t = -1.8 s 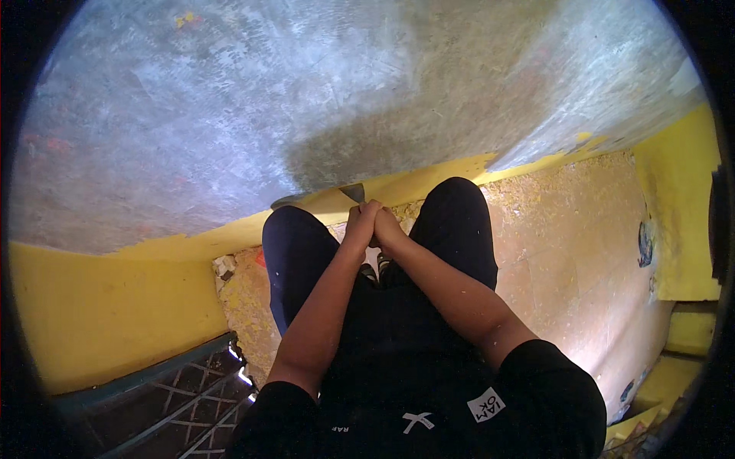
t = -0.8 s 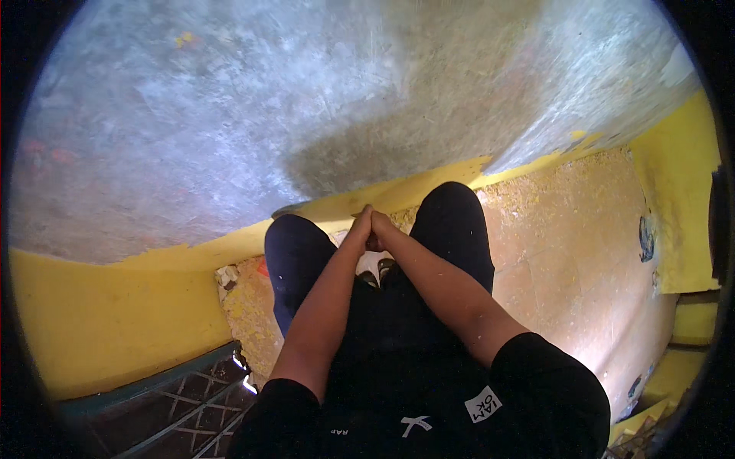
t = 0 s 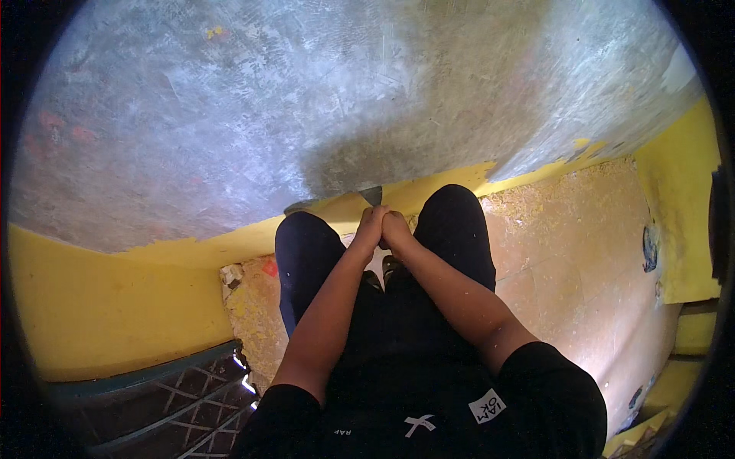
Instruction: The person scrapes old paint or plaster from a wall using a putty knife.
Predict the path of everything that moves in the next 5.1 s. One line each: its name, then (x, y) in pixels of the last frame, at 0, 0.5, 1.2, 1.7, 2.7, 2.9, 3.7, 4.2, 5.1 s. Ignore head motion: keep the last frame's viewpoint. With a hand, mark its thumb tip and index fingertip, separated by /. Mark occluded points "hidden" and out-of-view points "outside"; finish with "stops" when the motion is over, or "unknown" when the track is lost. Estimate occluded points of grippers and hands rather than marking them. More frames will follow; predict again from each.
putty knife with wooden handle: (374, 202) (375, 205) (373, 198) (373, 195) (373, 197) (375, 197) (375, 217) (374, 207) (382, 217)
left hand: (384, 206)/(385, 210) (384, 207)/(391, 221) (379, 200)/(383, 204) (382, 199)/(381, 205) (379, 197)/(383, 205) (381, 199)/(385, 207) (388, 218)/(397, 233) (381, 211)/(390, 221) (388, 214)/(396, 229)

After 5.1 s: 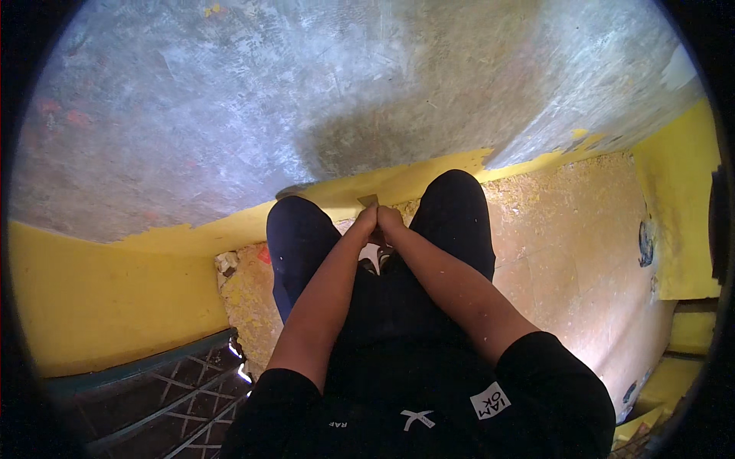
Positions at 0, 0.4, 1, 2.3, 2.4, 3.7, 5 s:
putty knife with wooden handle: (371, 204) (367, 189) (363, 188) (366, 176) (367, 176) (367, 187) (362, 189)
left hand: (377, 201)/(385, 216) (374, 193)/(378, 202) (370, 190)/(377, 203) (366, 174)/(374, 189) (364, 172)/(373, 188) (381, 198)/(379, 194) (374, 197)/(376, 199)
right hand: (372, 206)/(368, 214) (376, 202)/(374, 210) (373, 197)/(367, 209) (372, 182)/(373, 192) (371, 180)/(372, 191) (369, 191)/(365, 201) (364, 197)/(361, 203)

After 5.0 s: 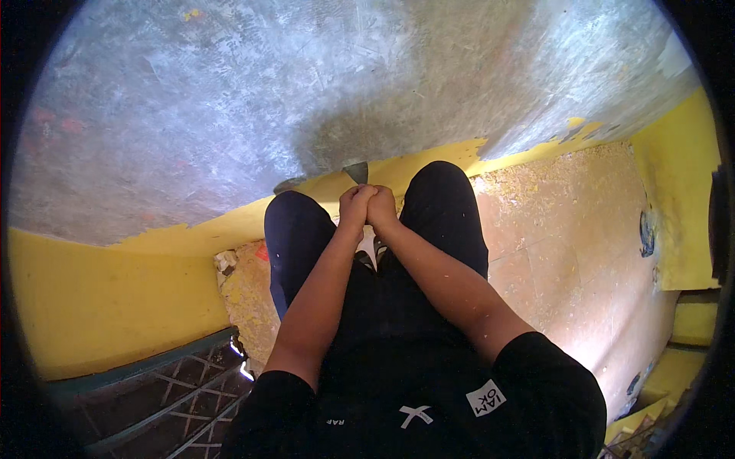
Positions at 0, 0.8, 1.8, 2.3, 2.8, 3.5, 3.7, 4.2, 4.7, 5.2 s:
putty knife with wooden handle: (361, 180) (359, 178) (362, 175) (361, 185) (358, 178) (356, 189) (359, 184) (358, 179) (358, 186) (377, 179)
left hand: (372, 188)/(375, 190) (374, 187)/(375, 188) (377, 189)/(375, 184) (371, 183)/(374, 188) (370, 186)/(372, 185) (366, 188)/(367, 193) (369, 187)/(372, 189) (368, 186)/(370, 188) (366, 183)/(369, 191) (389, 193)/(383, 195)
right hand: (363, 188)/(360, 194) (360, 188)/(357, 193) (363, 182)/(361, 190) (368, 189)/(370, 196) (362, 185)/(362, 193) (360, 194)/(365, 202) (360, 191)/(363, 196) (360, 183)/(361, 194) (363, 191)/(367, 197) (375, 188)/(378, 196)

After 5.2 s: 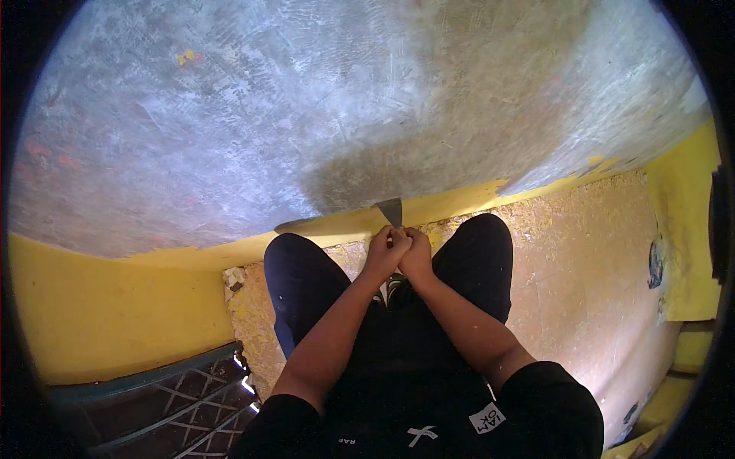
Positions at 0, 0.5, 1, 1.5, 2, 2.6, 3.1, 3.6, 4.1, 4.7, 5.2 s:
left hand: (407, 238)/(401, 237) (400, 230)/(398, 240) (375, 228)/(375, 237) (393, 242)/(397, 221) (390, 229)/(386, 222) (393, 265)/(382, 261) (404, 259)/(393, 256) (404, 261)/(392, 261) (397, 261)/(385, 267) (393, 262)/(380, 266) (406, 266)/(395, 265)
right hand: (393, 231)/(396, 239) (391, 236)/(393, 245) (400, 234)/(405, 237) (405, 227)/(403, 216) (406, 218)/(410, 205) (397, 222)/(403, 217) (400, 216)/(404, 210) (402, 217)/(414, 210) (389, 210)/(401, 205) (400, 232)/(407, 217) (407, 228)/(405, 213)

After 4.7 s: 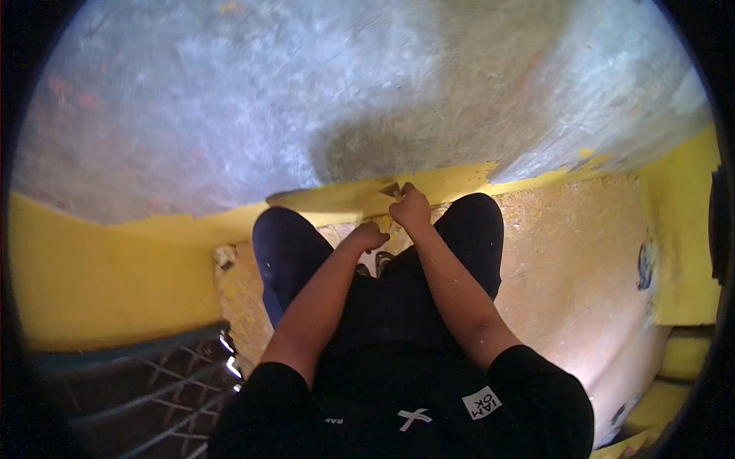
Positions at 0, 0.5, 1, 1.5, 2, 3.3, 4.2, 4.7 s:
putty knife with wooden handle: (396, 194) (399, 191) (409, 183) (396, 196) (384, 215) (386, 203) (393, 188) (394, 200)
left hand: (388, 237)/(374, 242) (400, 243)/(389, 242) (406, 239)/(395, 237) (400, 243)/(389, 241) (385, 207)/(369, 198) (387, 199)/(387, 200) (389, 177)/(392, 185) (403, 201)/(399, 204)
right hand: (397, 208)/(404, 195) (404, 202)/(403, 188) (411, 198)/(412, 184) (397, 203)/(400, 196) (390, 229)/(395, 233) (385, 204)/(389, 219) (386, 191)/(384, 200) (385, 210)/(388, 214)

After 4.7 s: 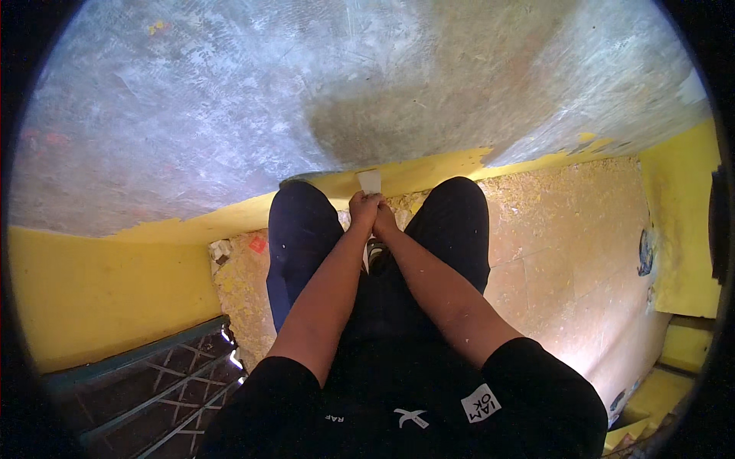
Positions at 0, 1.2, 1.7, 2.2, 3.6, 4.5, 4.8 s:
putty knife with wooden handle: (372, 190) (354, 184) (342, 223) (351, 215) (377, 193) (351, 186) (354, 192)
left hand: (380, 192)/(377, 195) (364, 188)/(353, 188) (333, 187)/(337, 197) (342, 183)/(361, 189) (340, 182)/(358, 192) (307, 188)/(320, 189) (316, 191)/(328, 192)
right hand: (364, 202)/(369, 205) (352, 193)/(354, 191) (336, 224)/(346, 230) (348, 218)/(351, 228) (372, 200)/(379, 192) (349, 205)/(357, 189) (348, 211)/(357, 201)

